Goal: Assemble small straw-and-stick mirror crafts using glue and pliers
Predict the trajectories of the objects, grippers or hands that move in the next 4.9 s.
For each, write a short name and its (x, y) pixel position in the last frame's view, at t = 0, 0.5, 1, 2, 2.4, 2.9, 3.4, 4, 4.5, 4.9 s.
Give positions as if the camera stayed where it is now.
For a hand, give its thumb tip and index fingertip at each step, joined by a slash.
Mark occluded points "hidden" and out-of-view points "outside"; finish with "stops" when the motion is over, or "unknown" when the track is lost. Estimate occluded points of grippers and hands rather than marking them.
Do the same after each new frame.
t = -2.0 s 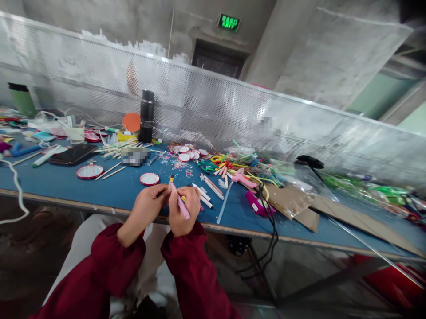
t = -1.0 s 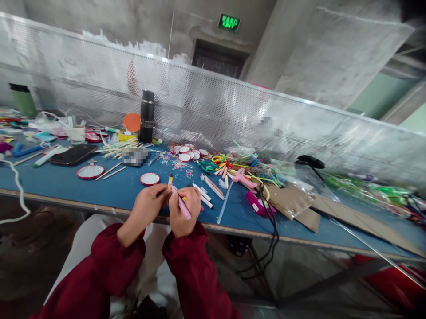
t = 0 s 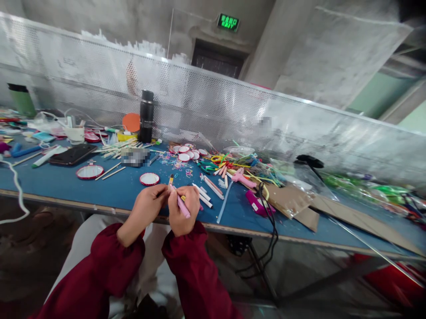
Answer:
right hand: (175, 190)/(176, 196) (175, 190)/(175, 196) (181, 189)/(182, 186) (178, 190)/(178, 198) stops

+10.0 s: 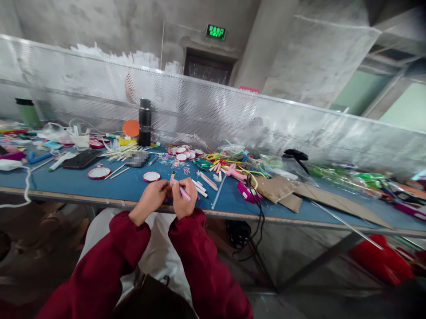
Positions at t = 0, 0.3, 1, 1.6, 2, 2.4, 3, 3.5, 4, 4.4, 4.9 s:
light pink marker: (183, 191) (185, 192) (184, 193) (184, 193) (183, 192) (184, 192) (183, 193) (227, 184) (215, 185) (207, 179) (203, 182)
left hand: (171, 186)/(170, 194) (171, 186)/(170, 194) (171, 186)/(169, 193) (171, 185)/(169, 192) (171, 186)/(170, 192) (171, 186)/(170, 192) (170, 186)/(170, 192) (172, 181)/(172, 185) (171, 183)/(171, 187) stops
right hand: (177, 181)/(177, 188) (178, 180)/(179, 188) (178, 181)/(178, 189) (178, 182)/(179, 189) (177, 182)/(177, 190) (177, 181)/(178, 188) (176, 181)/(177, 188) (219, 179)/(218, 174) (212, 188)/(211, 186) (210, 182)/(210, 182) (204, 184)/(203, 186)

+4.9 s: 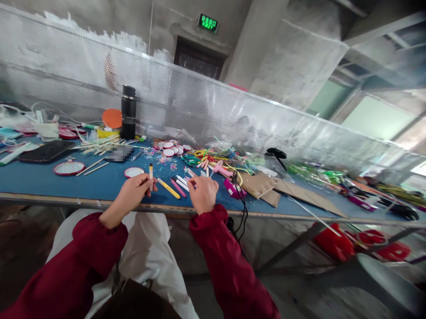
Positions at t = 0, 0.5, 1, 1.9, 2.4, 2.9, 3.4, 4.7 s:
white marker with blue end: (184, 180) (184, 180) (184, 180) (186, 179) (188, 176) (164, 186) stops
right hand: (191, 181)/(190, 183) (187, 187)/(188, 188) (187, 187)/(187, 188) (190, 183)/(190, 183) (185, 180)/(187, 174) (163, 180)/(159, 178) (160, 181)/(161, 185) (161, 180)/(161, 185)

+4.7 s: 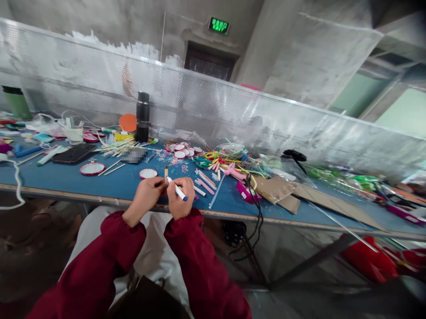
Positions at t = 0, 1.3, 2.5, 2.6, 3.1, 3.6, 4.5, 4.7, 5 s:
small wooden stick with yellow and black tip: (166, 175) (164, 174) (165, 175) (166, 175) (166, 175) (165, 172) (168, 180) (171, 182) (133, 164)
white marker with blue end: (178, 191) (185, 188) (204, 186) stops
peach marker: (207, 180) (207, 180) (207, 180) (207, 180) (207, 180) (207, 180) (180, 208) (184, 213) (223, 188)
left hand: (168, 184)/(167, 190) (169, 183)/(167, 189) (168, 182)/(166, 190) (169, 183)/(166, 190) (169, 183)/(166, 190) (166, 179)/(165, 185) (165, 188)/(166, 198) (168, 189)/(167, 201) (138, 170)/(140, 181)
right hand: (173, 182)/(174, 187) (181, 179)/(180, 184) (205, 182)/(205, 181) (212, 182)/(210, 182) (218, 181)/(216, 183) unknown

